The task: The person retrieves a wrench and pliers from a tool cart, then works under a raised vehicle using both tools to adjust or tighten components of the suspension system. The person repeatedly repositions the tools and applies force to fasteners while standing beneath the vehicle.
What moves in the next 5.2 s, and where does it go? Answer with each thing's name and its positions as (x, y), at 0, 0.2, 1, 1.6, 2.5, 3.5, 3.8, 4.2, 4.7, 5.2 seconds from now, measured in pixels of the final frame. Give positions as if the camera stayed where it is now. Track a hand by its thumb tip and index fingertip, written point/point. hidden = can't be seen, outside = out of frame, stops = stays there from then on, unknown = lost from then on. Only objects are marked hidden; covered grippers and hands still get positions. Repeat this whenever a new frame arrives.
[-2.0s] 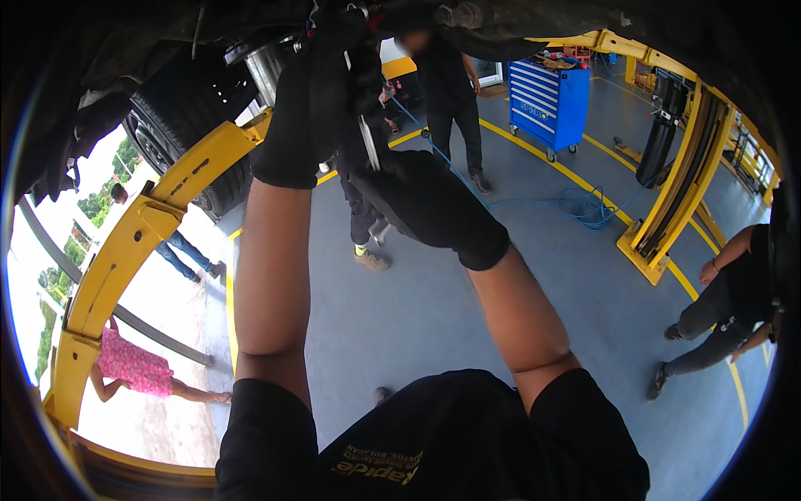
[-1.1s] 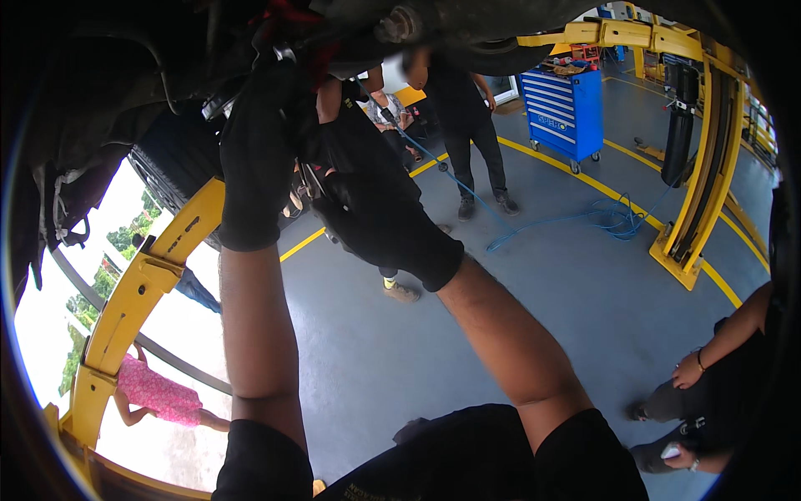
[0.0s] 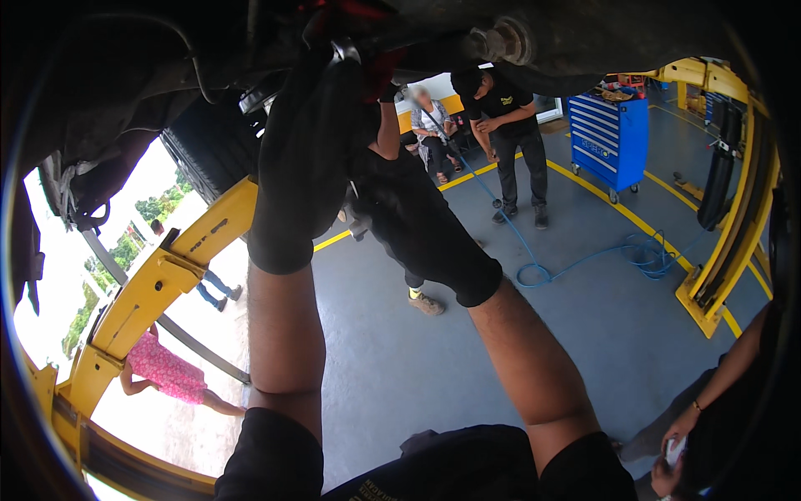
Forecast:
long silver offset ring wrench: (349, 169) (356, 176) (361, 238) (359, 229) (353, 298) (363, 182) (397, 236) (362, 200) (391, 244) (364, 249)
left hand: (352, 116)/(350, 72) (364, 119)/(359, 72) (363, 119)/(332, 80) (368, 138)/(334, 83) (363, 119)/(342, 73) (367, 107)/(369, 58) (387, 149)/(367, 83) (355, 128)/(360, 93) (387, 134)/(359, 71) (369, 144)/(344, 82)
right hand: (359, 210)/(355, 188) (366, 222)/(367, 204) (423, 331)/(404, 267) (423, 182)/(417, 109) (386, 308)/(400, 270) (365, 222)/(359, 204) (406, 352)/(389, 308) (361, 268)/(366, 228) (401, 348)/(414, 329) (363, 356)/(359, 299)

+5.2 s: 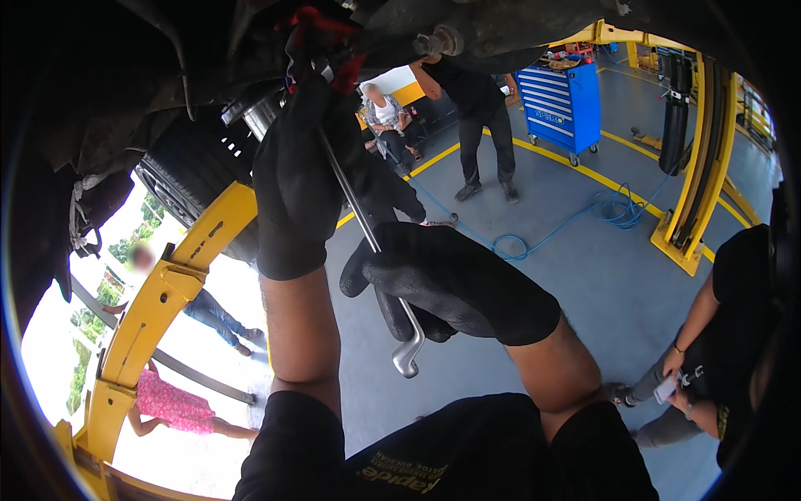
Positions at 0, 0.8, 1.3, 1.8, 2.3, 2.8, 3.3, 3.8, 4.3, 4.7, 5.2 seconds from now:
long silver offset ring wrench: (357, 210) (354, 204) (330, 177) (345, 194) (322, 196) (328, 169) (331, 202) (335, 162) (330, 165) (346, 216) (322, 167)
left hand: (346, 132)/(322, 85) (347, 106)/(325, 82) (317, 121)/(315, 86) (339, 112)/(321, 92) (325, 142)/(306, 108) (302, 115)/(309, 81) (323, 124)/(309, 97) (303, 120)/(314, 80) (313, 107)/(316, 71) (329, 120)/(309, 93) (308, 118)/(312, 89)
right hand: (372, 293)/(359, 252) (370, 294)/(371, 260) (347, 220)/(343, 204) (383, 284)/(367, 256) (354, 267)/(349, 249) (348, 213)/(339, 192) (361, 289)/(359, 265) (353, 202)/(353, 183) (352, 208)/(348, 185) (388, 331)/(365, 272) (345, 201)/(339, 185)

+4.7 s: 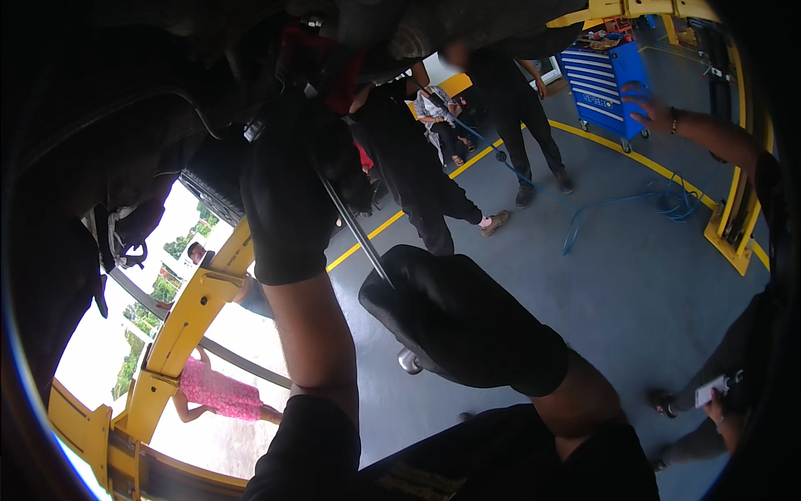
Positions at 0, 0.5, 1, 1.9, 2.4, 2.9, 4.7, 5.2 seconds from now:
long silver offset ring wrench: (355, 229) (342, 176) (363, 242) (339, 159) (367, 247) (429, 327) (591, 192) (651, 186)
left hand: (336, 132)/(312, 108) (323, 128)/(319, 102) (301, 124)/(326, 109) (309, 121)/(296, 99) (264, 120)/(310, 104) (438, 291)/(438, 300) (601, 192)/(597, 195) (653, 185)/(662, 186)
right hand: (400, 341)/(375, 284) (368, 208)/(364, 191) (386, 301)/(406, 297) (370, 211)/(371, 197) (406, 298)/(403, 277) (567, 360)/(570, 359) (652, 87)/(650, 79) unknown

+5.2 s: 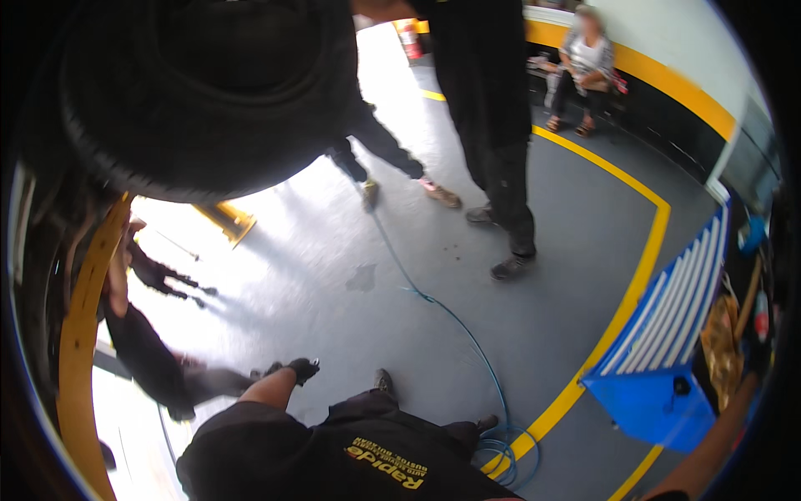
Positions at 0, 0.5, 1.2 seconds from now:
long silver offset ring wrench: (313, 364) (304, 409) (255, 352)
red and white spray can: (761, 318) (725, 259) (314, 358)
left hand: (316, 369)/(304, 377) (314, 411)/(310, 418) (259, 348)/(274, 337)

